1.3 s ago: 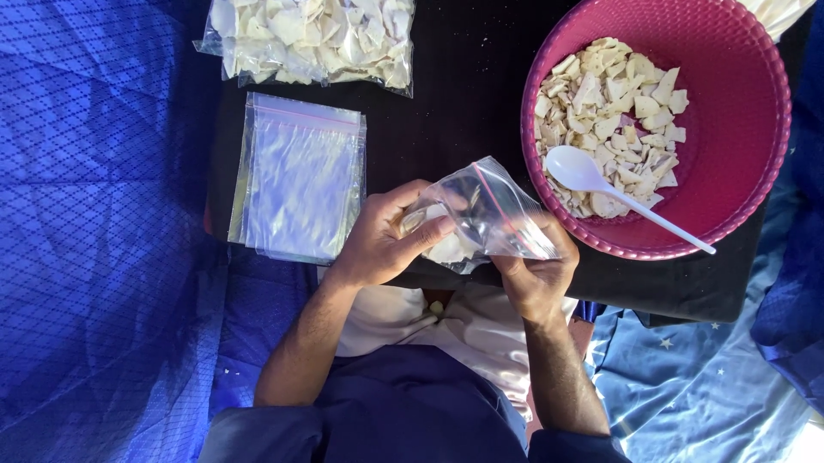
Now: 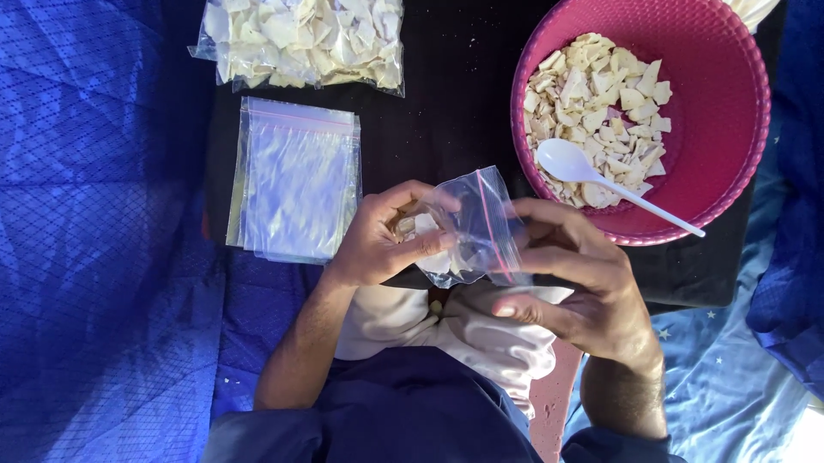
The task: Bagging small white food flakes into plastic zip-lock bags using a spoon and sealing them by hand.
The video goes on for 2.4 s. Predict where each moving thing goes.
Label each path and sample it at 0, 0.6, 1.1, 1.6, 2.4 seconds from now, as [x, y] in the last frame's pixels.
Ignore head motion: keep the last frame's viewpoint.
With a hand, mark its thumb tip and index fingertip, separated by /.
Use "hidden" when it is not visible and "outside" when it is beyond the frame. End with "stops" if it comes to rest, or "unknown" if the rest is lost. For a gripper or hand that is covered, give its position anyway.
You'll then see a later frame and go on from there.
small clear zip-lock bag with a few white flakes: [466, 229] [490, 215] [482, 212] stops
left hand: [450, 246]/[452, 212] [425, 251]/[437, 172] [402, 195]/[433, 178] [414, 204]/[430, 169] [402, 185]/[418, 155]
right hand: [499, 319]/[502, 269] [550, 305]/[568, 263] [536, 301]/[545, 270] [551, 278]/[551, 233] [540, 289]/[528, 202]

